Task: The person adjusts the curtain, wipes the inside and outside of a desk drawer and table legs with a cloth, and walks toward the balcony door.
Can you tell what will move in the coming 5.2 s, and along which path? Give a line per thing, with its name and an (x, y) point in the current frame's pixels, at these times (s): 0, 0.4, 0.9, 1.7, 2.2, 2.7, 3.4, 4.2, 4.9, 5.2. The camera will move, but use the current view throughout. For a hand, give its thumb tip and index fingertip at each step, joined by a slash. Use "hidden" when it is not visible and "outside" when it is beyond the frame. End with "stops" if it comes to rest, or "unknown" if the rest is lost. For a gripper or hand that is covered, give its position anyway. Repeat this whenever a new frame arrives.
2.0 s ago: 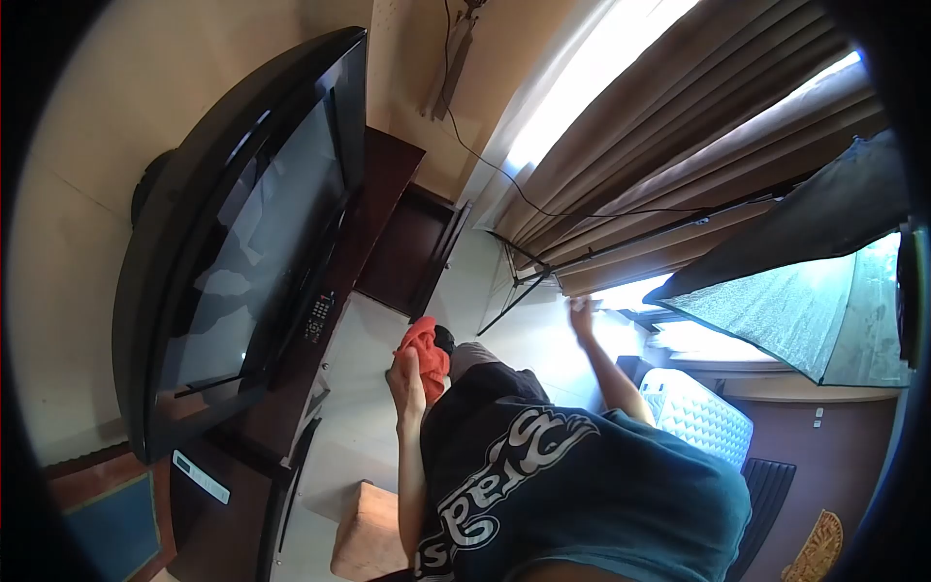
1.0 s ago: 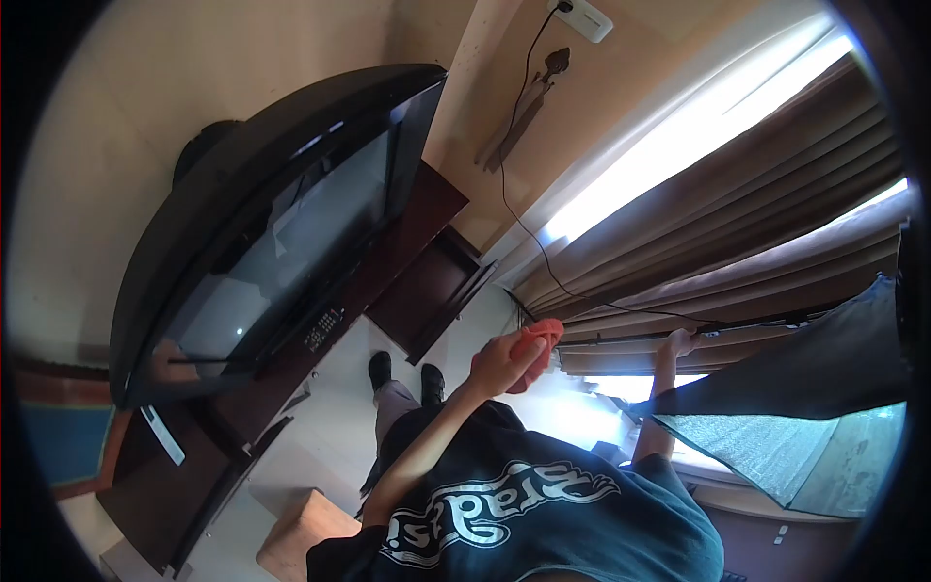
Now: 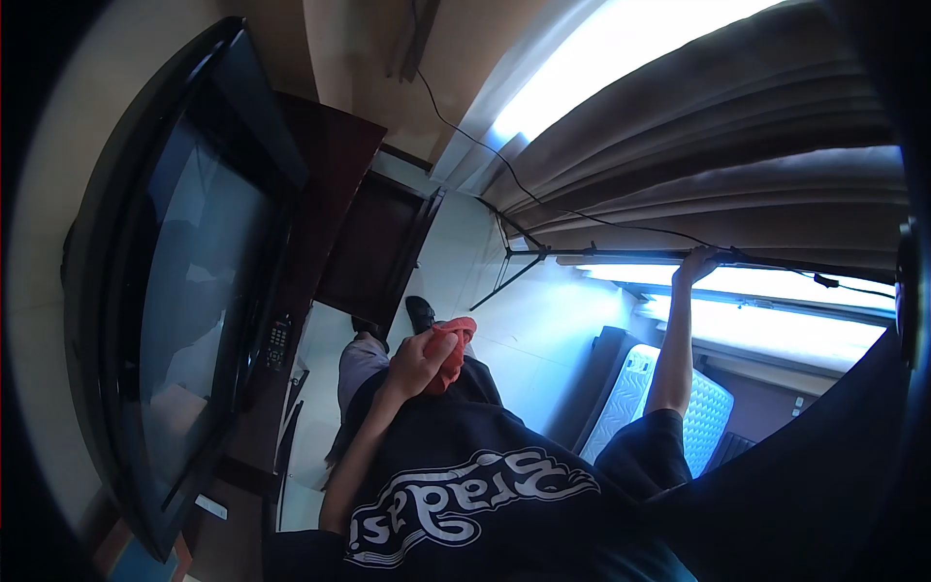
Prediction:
red cloth: (448, 351) (462, 356) (464, 360) (461, 350) (403, 344) (439, 296) (461, 262) (415, 285) (444, 227) (444, 170)
softbox light on a black tripod stand: (713, 256) (719, 270) (724, 269) (735, 283) (538, 258) stops
left hand: (452, 337)/(450, 344) (469, 341)/(464, 345) (468, 345)/(464, 350) (458, 331)/(456, 332) (389, 334)/(383, 322) (432, 296)/(421, 294) (382, 281)/(381, 280) (361, 318)/(358, 302) (400, 254)/(396, 250) (389, 336)/(399, 360)
right hand: (715, 243)/(711, 244) (722, 258)/(714, 260) (725, 258)/(718, 259) (729, 276)/(724, 271) (636, 296)/(648, 298) (440, 268)/(439, 279) (478, 170)/(439, 221) (474, 209)/(417, 248) (471, 168)/(441, 190) (455, 157)/(440, 162)

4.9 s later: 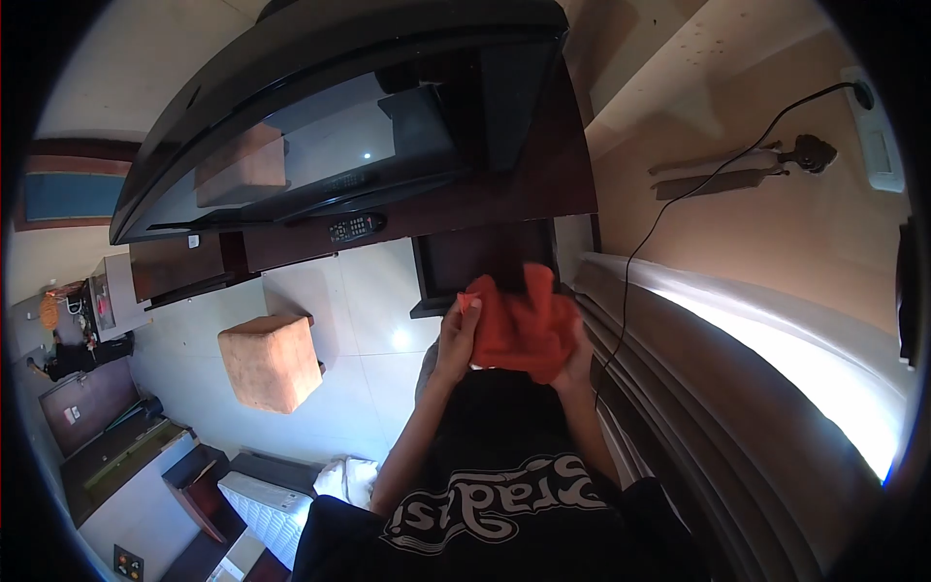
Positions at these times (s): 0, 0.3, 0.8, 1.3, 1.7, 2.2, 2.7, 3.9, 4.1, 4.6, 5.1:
red cloth: (521, 324) (572, 294) (496, 249) (526, 229) (475, 247) (525, 244) (487, 246) (483, 244) (487, 238) (471, 241) (454, 256)
left hand: (475, 302)/(480, 293) (417, 316)/(403, 332) (432, 309)/(413, 302) (432, 310)/(417, 304) (431, 309)/(417, 300) (431, 308)/(417, 301) (431, 310)/(413, 300) (431, 309)/(415, 300) (431, 310)/(415, 303) (434, 308)/(417, 289) (433, 310)/(417, 289)
right hand: (585, 318)/(554, 302) (587, 298)/(579, 285) (451, 244)/(453, 233) (502, 233)/(512, 227) (434, 248)/(442, 235) (492, 238)/(499, 229) (469, 262)/(478, 248) (444, 241)/(449, 224) (454, 237)/(458, 217) (425, 229)/(427, 219) (431, 290)/(438, 290)

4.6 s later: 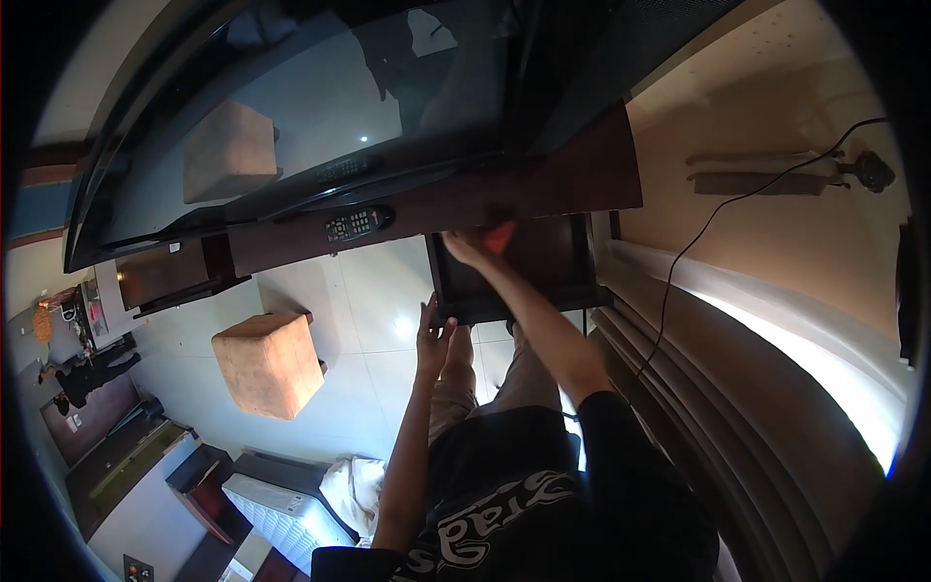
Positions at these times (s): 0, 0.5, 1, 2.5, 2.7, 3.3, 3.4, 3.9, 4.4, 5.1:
red cloth: (496, 237) (474, 254) (499, 251) (558, 245) (531, 242) (512, 257) (536, 253) (512, 304) (484, 284) (554, 232)
left hand: (455, 317)/(434, 295) (454, 320)/(434, 295) (454, 319)/(434, 297) (455, 320)/(439, 303) (455, 319)/(438, 302) (455, 320)/(440, 303) (454, 318)/(439, 302) (518, 349)/(475, 292) (482, 293)/(485, 289) (578, 232)/(576, 242)
right hand: (442, 223)/(443, 211) (449, 293)/(456, 292) (500, 280)/(500, 280) (571, 285)/(571, 283) (528, 260)/(528, 258) (523, 305)/(523, 305) (545, 300)/(544, 299) (539, 322)/(547, 323) (620, 289)/(646, 271) (592, 297)/(606, 288)

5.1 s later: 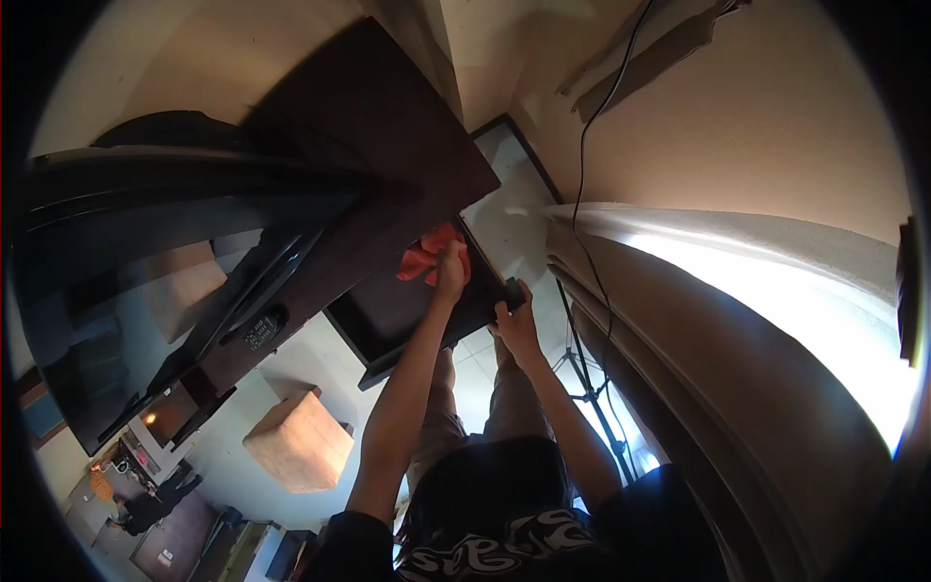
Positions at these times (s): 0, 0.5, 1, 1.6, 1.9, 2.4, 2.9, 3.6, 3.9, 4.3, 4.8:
red cloth: (432, 253) (435, 279) (420, 263) (438, 265) (439, 277) (385, 320) (464, 307) (470, 222) (466, 231) (476, 236) (476, 250)
left hand: (457, 241)/(462, 251) (459, 322)/(455, 320) (430, 237)/(433, 230) (476, 290)/(474, 288) (469, 316)/(470, 310) (393, 365)/(392, 350) (489, 359)/(490, 339) (443, 359)/(433, 334) stops
right hand: (496, 304)/(518, 282) (497, 302)/(518, 281) (498, 303)/(519, 283) (498, 302)/(519, 282) (499, 302)/(516, 280) (499, 303)/(517, 282) (496, 341)/(496, 309) (454, 239)/(456, 228) (454, 250)/(464, 232) (453, 255)/(461, 236) (464, 273)/(481, 255)

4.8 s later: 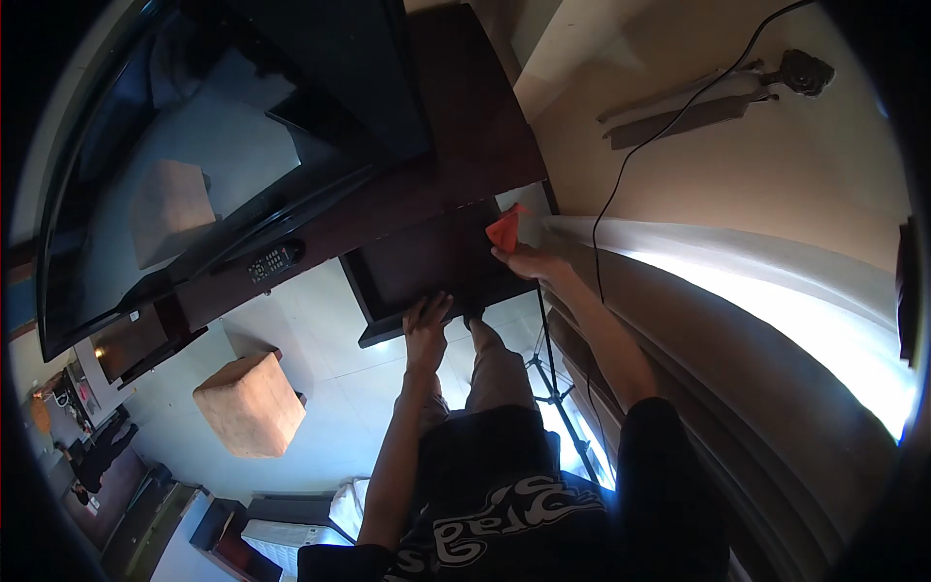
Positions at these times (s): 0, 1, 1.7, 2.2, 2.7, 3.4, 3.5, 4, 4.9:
red cloth: (505, 230) (503, 221) (431, 341) (280, 363) (340, 268) (349, 298) (342, 279) (346, 300) (343, 284)
left hand: (445, 322)/(449, 298) (446, 322)/(449, 298) (391, 362)/(406, 310) (256, 387)/(266, 369) (336, 244)/(352, 257) (338, 270)/(357, 273) (336, 257)/(354, 261) (341, 274)/(351, 291) (344, 275)/(355, 275)
right hand: (493, 247)/(504, 237) (494, 241)/(495, 220) (435, 329)/(426, 318) (457, 340)/(463, 297) (460, 320)/(455, 306) stops

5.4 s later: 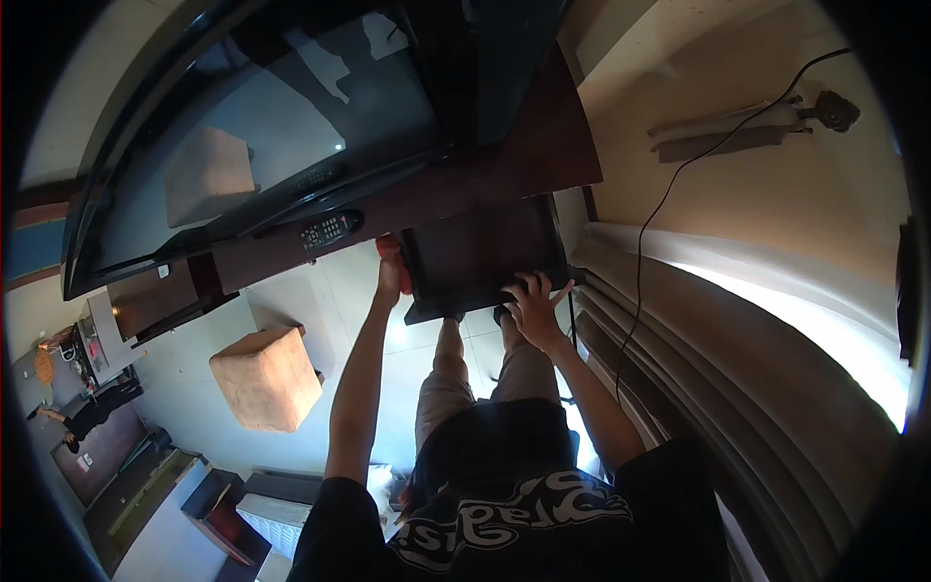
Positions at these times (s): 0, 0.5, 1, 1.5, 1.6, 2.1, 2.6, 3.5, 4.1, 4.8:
red cloth: (394, 258) (394, 294) (387, 260) (476, 277) (492, 281) (427, 268) (559, 235) (544, 242) (563, 220) (493, 247)
dark wooden desk drawer: (483, 256) (483, 254) (481, 235) stops
left hand: (396, 248)/(403, 240) (400, 309)/(402, 322) (402, 278)/(404, 268) (498, 350)/(493, 316) (484, 347)/(472, 311) (399, 291)/(398, 278) (404, 286)/(404, 274) stops
right hand: (509, 305)/(508, 291) (508, 303)/(506, 289) (500, 266)/(500, 251) (482, 308)/(492, 279) (511, 289)/(500, 279) (429, 298)/(412, 276) (551, 259)/(550, 239) (523, 260)/(535, 240) (593, 233)/(580, 219) (451, 277)/(456, 251)

